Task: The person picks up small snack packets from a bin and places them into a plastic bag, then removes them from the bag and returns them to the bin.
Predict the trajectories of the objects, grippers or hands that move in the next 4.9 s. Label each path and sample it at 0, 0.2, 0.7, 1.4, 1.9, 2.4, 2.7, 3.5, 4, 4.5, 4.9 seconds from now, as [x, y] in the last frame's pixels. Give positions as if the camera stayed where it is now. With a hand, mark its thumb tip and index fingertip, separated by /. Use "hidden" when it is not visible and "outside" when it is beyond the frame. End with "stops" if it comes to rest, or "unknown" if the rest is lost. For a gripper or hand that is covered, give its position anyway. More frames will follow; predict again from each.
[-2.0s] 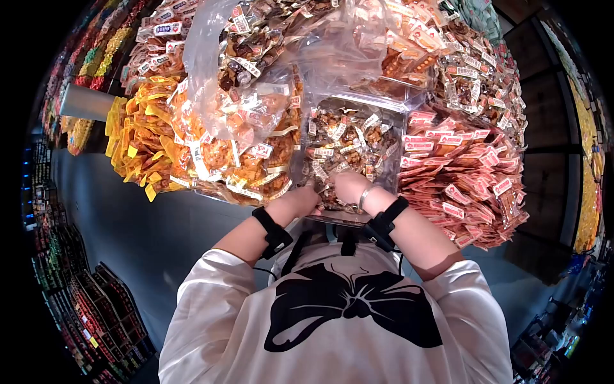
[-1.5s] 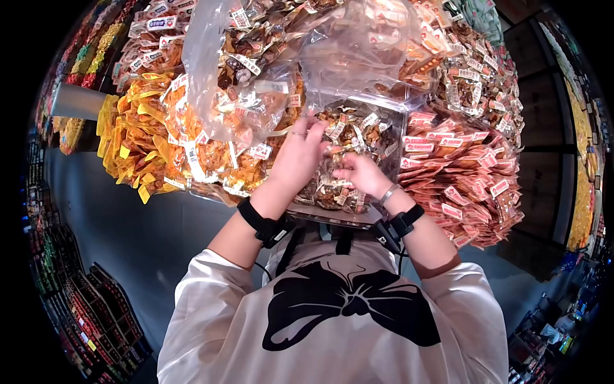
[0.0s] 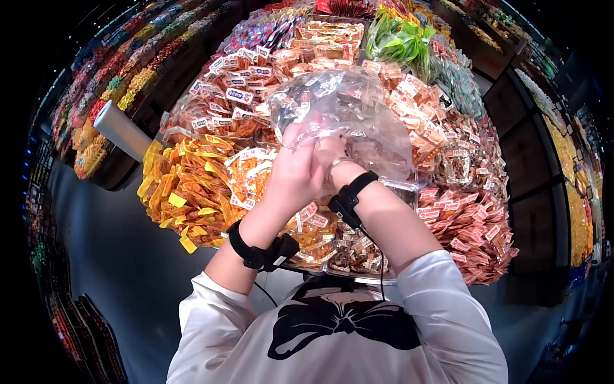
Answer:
large clear plastic bag of snack packets: [338, 117] [330, 122] [336, 122] [342, 131] [352, 136] stops
bunch of brown snack packets: hidden hidden hidden [383, 219] [383, 258] [389, 239] [392, 252] [392, 246] [391, 244] stops
left hand: [316, 159]/[320, 121] [302, 155]/[310, 122] [310, 156]/[322, 126] [319, 154]/[326, 111] [375, 233]/[378, 235] [381, 227]/[378, 221] [391, 237]/[387, 238] [390, 241]/[383, 219] [387, 240]/[384, 218] [374, 229]/[373, 222] [376, 234]/[372, 231]
right hand: [300, 147]/[307, 116] [307, 125]/[312, 100] [296, 130]/[298, 106] [369, 251]/[375, 211] [380, 279]/[381, 250] [403, 249]/[400, 231] [401, 260]/[395, 238] [419, 245]/[399, 242] [403, 249]/[396, 234] [391, 251]/[399, 237] [400, 250]/[401, 237]

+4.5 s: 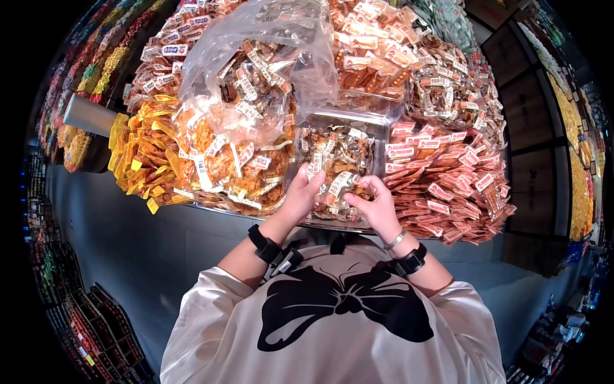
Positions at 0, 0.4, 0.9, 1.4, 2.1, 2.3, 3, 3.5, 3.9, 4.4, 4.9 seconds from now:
bunch of brown snack packets: [338, 188] [339, 186] [323, 194] [319, 185] [279, 200] [274, 198] [283, 187] [312, 209] [321, 211] [319, 212] [314, 206]
few brown snack packets with white labels: hidden hidden hidden hidden hidden [309, 124] [334, 128] [337, 198] [336, 203] [331, 201] hidden
left hand: [321, 170]/[323, 161] [325, 176]/[321, 172] [314, 188]/[315, 190] [309, 188]/[312, 171] [284, 209]/[288, 194] [280, 211]/[284, 197] [286, 209]/[289, 181] [318, 224]/[317, 199] [318, 220]/[315, 202] [310, 218]/[308, 204] [306, 214]/[305, 204]
right hand: [345, 196]/[356, 179] [351, 195]/[353, 179] [330, 204]/[342, 192] [324, 184]/[330, 177] [316, 108]/[311, 107] [303, 115]/[309, 105] [323, 138]/[334, 127] [339, 203]/[336, 188] [343, 204]/[336, 193] [334, 209]/[336, 197] [353, 202]/[354, 191]

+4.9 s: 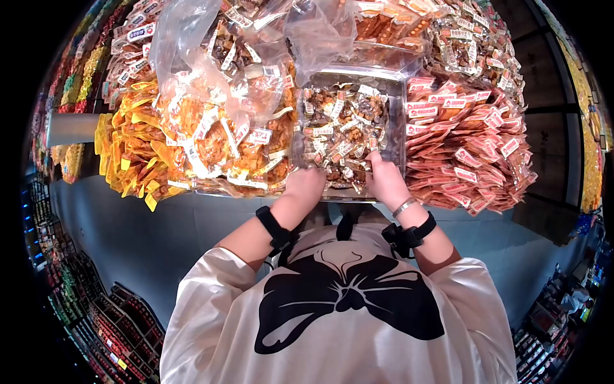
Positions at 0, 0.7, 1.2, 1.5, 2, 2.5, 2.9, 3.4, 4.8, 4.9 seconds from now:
left hand: [318, 187]/[317, 176] [334, 185]/[331, 172] [318, 189]/[319, 184] [320, 185]/[322, 176] [331, 185]/[329, 168] [312, 187]/[317, 174] [312, 178]/[312, 165] [312, 175]/[312, 171] [316, 174]/[316, 172] [317, 178]/[318, 175]
right hand: [372, 170]/[372, 159] [369, 168]/[372, 153] [375, 171]/[379, 156] [375, 169]/[377, 153] [376, 145]/[377, 127] [323, 160]/[312, 149] [320, 167]/[316, 156] [317, 150]/[319, 142] [323, 148]/[324, 147] [319, 149]/[321, 148]

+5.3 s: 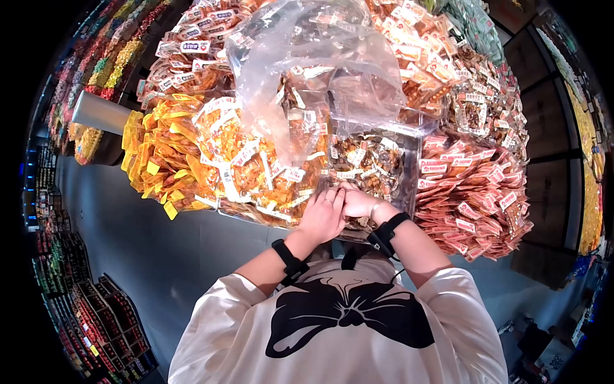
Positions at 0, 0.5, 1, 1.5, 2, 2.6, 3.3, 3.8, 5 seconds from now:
small handful of brown snack packets: hidden hidden hidden [350, 196] [339, 187] [336, 181] hidden hidden hidden
left hand: [343, 213]/[342, 188] [347, 225]/[345, 201] [346, 224]/[343, 196] [348, 224]/[342, 202] [346, 221]/[344, 192] [345, 211]/[338, 189] [347, 206]/[343, 180] [346, 207]/[335, 179] [345, 209]/[336, 179]
right hand: [339, 208]/[332, 196] [294, 113]/[308, 102] [268, 90]/[277, 88] [353, 205]/[362, 185] [349, 190]/[337, 180] [344, 185]/[338, 180] [307, 183]/[293, 170] [247, 57]/[242, 24] [257, 79]/[247, 47]

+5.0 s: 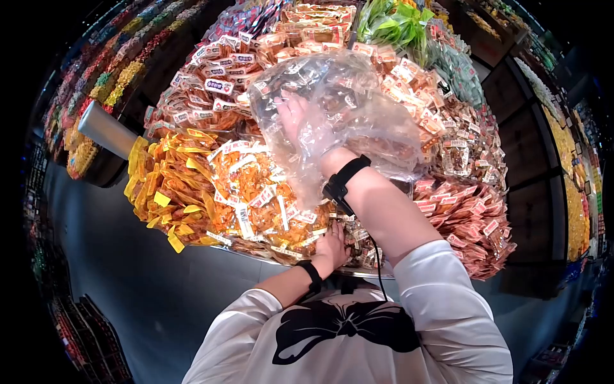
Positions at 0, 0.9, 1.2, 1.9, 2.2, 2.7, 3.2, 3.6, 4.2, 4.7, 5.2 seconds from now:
brown snack packet: hidden hidden hidden [369, 197] [348, 205] [343, 205] [342, 202] [348, 205] [342, 203] [341, 205] hidden
left hand: [348, 247]/[339, 221] [349, 247]/[340, 226] [348, 248]/[343, 227] [350, 241]/[342, 221] [350, 240]/[343, 221] [349, 242]/[340, 224] [348, 246]/[341, 227] [337, 267]/[341, 257] [339, 259]/[337, 259] [355, 245]/[351, 241] [350, 244]/[343, 238]
right hand: [282, 128]/[276, 97] [297, 163]/[288, 136] [301, 171]/[296, 149] [368, 205]/[366, 188] [352, 209]/[348, 199] [337, 217]/[343, 201] [349, 205]/[348, 195] [346, 208]/[342, 198] [347, 208]/[339, 202] [350, 209]/[340, 205] [350, 205]/[343, 201]

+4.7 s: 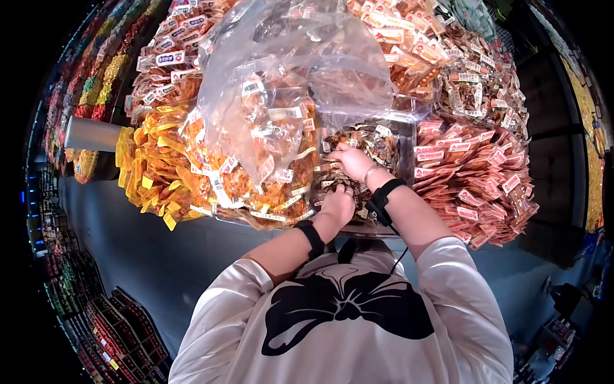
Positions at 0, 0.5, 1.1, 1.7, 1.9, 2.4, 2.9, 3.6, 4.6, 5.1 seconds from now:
large clear plastic bag of snack packets: [293, 69] [293, 69] [293, 69] [293, 69] [293, 69] [293, 69] [286, 53] [273, 59] [286, 56] [288, 55]
handful of brown snack packets: hidden hidden hidden hidden hidden [294, 141] [270, 138] hidden [286, 168] [284, 164]
left hand: [350, 201]/[346, 196] [345, 200]/[337, 193] [339, 189]/[338, 178] [353, 176]/[352, 162] [352, 179]/[351, 166] [289, 179]/[296, 140] [276, 139]/[252, 105] [244, 137]/[214, 101] [262, 133]/[283, 127] [265, 131]/[280, 124]
right hand: [341, 160]/[329, 156] [339, 155]/[332, 151] [338, 162]/[329, 156] [267, 73]/[284, 49] [279, 38]/[294, 32] [306, 157]/[312, 122] [299, 8]/[282, 18] [277, 3]/[285, 1] [321, 143]/[312, 148] [248, 18]/[250, 20]

